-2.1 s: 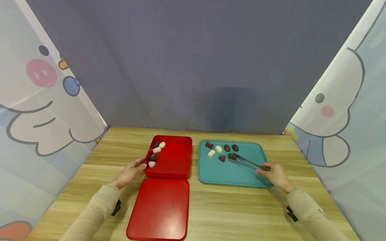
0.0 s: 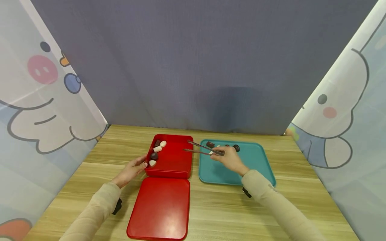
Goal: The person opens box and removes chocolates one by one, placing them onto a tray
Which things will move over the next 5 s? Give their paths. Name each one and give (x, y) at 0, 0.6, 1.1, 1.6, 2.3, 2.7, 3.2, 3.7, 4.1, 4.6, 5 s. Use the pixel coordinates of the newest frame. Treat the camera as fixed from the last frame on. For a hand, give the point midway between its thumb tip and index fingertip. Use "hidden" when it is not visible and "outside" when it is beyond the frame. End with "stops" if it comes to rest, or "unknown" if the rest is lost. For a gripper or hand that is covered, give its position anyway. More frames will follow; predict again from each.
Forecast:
dark metal tongs: (205, 150) (186, 154) (174, 161) (170, 163) (167, 163) (166, 163) (167, 162) (170, 160) (174, 159) (184, 158) (198, 155)
white heart-shaped chocolate: (153, 163) (153, 163) (153, 163) (153, 163) (153, 163) (152, 163) (152, 162) (154, 159) (157, 158) (166, 157) (179, 152)
right hand: (211, 156) (193, 160) (181, 165) (176, 167) (171, 168) (171, 167) (172, 166) (175, 164) (180, 163) (190, 163) (204, 161)

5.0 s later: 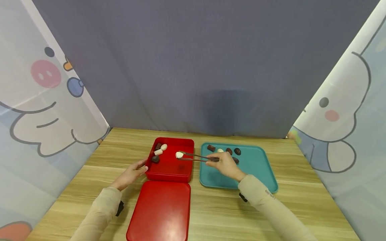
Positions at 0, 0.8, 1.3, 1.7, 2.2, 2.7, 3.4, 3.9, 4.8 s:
dark metal tongs: (198, 158) (222, 157) (231, 162) (233, 166) (232, 168) (232, 169) (231, 170) (233, 167) (211, 155)
white heart-shaped chocolate: (179, 155) (203, 152) (212, 157) (214, 160) (213, 163) stops
right hand: (205, 164) (230, 164) (240, 169) (242, 173) (241, 175) (240, 176) (239, 176) (241, 173) (216, 162)

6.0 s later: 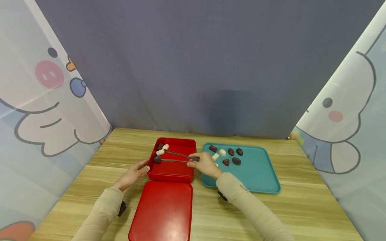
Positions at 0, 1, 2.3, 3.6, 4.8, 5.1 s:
dark metal tongs: (180, 158) (171, 161) (170, 160) (174, 160) (191, 154) (198, 156)
round dark chocolate: (157, 159) (157, 159) (156, 161) (158, 160) (174, 151) (180, 151)
right hand: (186, 164) (177, 166) (175, 165) (179, 165) (197, 162) (204, 163)

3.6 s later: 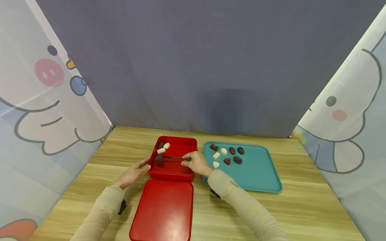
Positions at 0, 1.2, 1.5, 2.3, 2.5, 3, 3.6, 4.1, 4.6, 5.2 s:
dark metal tongs: (175, 159) (192, 154) (199, 155) (220, 158) (224, 159) (234, 163) (240, 166) (242, 169) (244, 172) (245, 173)
round dark chocolate: (159, 159) (175, 150) (181, 150) (201, 152) (204, 153) (214, 156) (220, 159) (223, 163) (225, 167) (226, 167)
right hand: (179, 164) (198, 161) (205, 162) (227, 166) (232, 166) (242, 169) (248, 173) (251, 177) (253, 180) (254, 180)

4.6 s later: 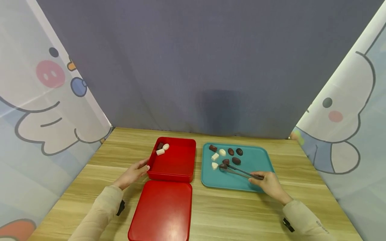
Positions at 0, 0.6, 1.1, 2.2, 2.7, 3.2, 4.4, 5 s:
dark metal tongs: (242, 173) (244, 174) (243, 173) (241, 167) (230, 162) (216, 155) (181, 152) (175, 153)
right hand: (251, 181) (252, 181) (251, 181) (250, 175) (238, 168) (222, 162) (187, 157) (180, 159)

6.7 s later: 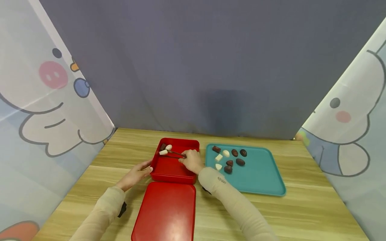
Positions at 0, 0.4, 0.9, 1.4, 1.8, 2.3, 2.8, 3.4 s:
dark metal tongs: (175, 155) (175, 156) (177, 155) (183, 157) (195, 158) (215, 157) (230, 160) (248, 170)
white rectangular chocolate: (163, 153) (163, 154) (165, 153) (167, 154) (176, 154) (196, 149) (211, 152) (227, 161)
right hand: (178, 162) (178, 162) (182, 162) (189, 163) (200, 165) (222, 164) (238, 168) (257, 178)

